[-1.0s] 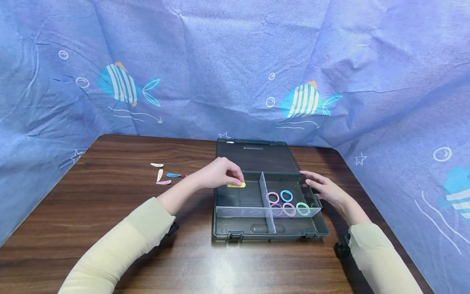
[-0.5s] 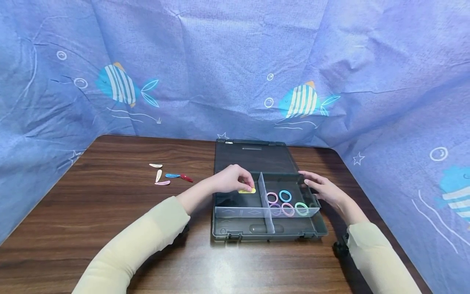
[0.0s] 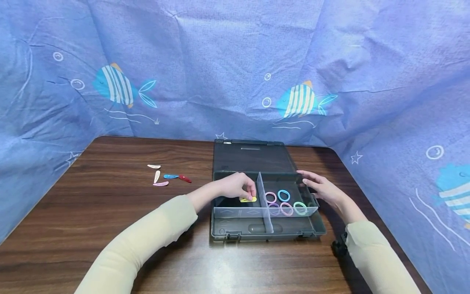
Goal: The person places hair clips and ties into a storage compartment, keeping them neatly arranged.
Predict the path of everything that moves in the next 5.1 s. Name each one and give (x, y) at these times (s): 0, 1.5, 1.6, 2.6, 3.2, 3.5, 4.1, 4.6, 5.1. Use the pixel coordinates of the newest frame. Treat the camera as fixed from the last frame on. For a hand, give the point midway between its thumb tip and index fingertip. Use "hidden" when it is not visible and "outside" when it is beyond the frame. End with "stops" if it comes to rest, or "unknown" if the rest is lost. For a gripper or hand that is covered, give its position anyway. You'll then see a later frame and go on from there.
left hand: (253, 201) (251, 202) (248, 200) (211, 179) (191, 173) (188, 174) (186, 178) (186, 181) (188, 182)

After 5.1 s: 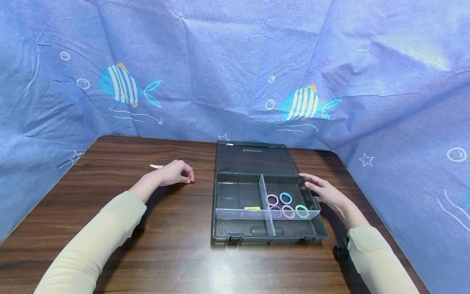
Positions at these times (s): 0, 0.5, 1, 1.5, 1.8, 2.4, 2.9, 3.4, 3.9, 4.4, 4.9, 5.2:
red hair clip: (191, 180) (192, 178) (197, 174) (204, 169) (211, 168) (232, 170) (244, 177) (252, 184) (252, 194) (251, 199) (250, 204) (250, 204)
left hand: (190, 183) (192, 178) (197, 176) (204, 170) (212, 168) (233, 172) (246, 177) (254, 186) (254, 197) stops

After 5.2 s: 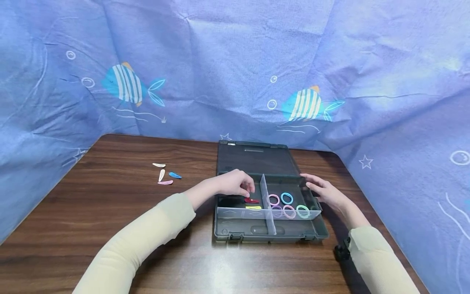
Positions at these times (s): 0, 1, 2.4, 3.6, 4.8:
left hand: (250, 195) (209, 179) (164, 179) (164, 182) (171, 177)

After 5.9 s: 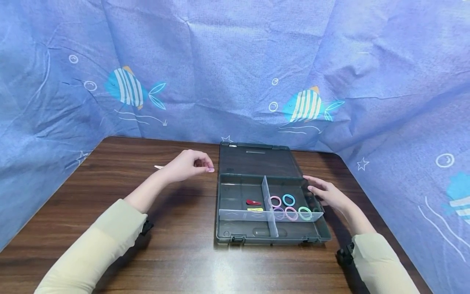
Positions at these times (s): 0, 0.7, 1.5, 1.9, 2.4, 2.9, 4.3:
pink hair clip: (209, 170) (235, 174) (252, 189) (252, 195) stops
left hand: (211, 171) (239, 175) (258, 190) (256, 196) (257, 198) (256, 196) (231, 187)

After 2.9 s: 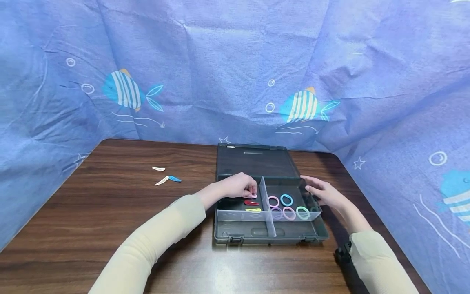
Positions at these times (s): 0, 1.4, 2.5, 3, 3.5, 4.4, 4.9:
left hand: (254, 197) (228, 188) (187, 183) (168, 179) (161, 179) (163, 182) (164, 183)

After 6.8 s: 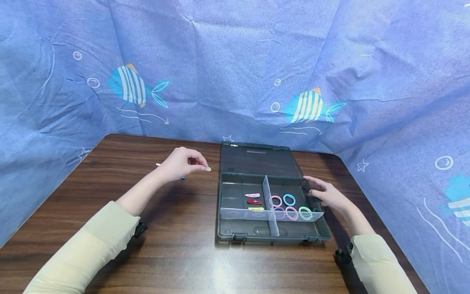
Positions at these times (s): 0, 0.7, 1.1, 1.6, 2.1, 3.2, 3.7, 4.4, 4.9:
cream hair clip: (206, 169) (225, 172) (234, 185) (237, 198) (236, 206) stops
left hand: (205, 170) (225, 174) (235, 184) (240, 198) (237, 206) (239, 206) (235, 197) (213, 183) (196, 173)

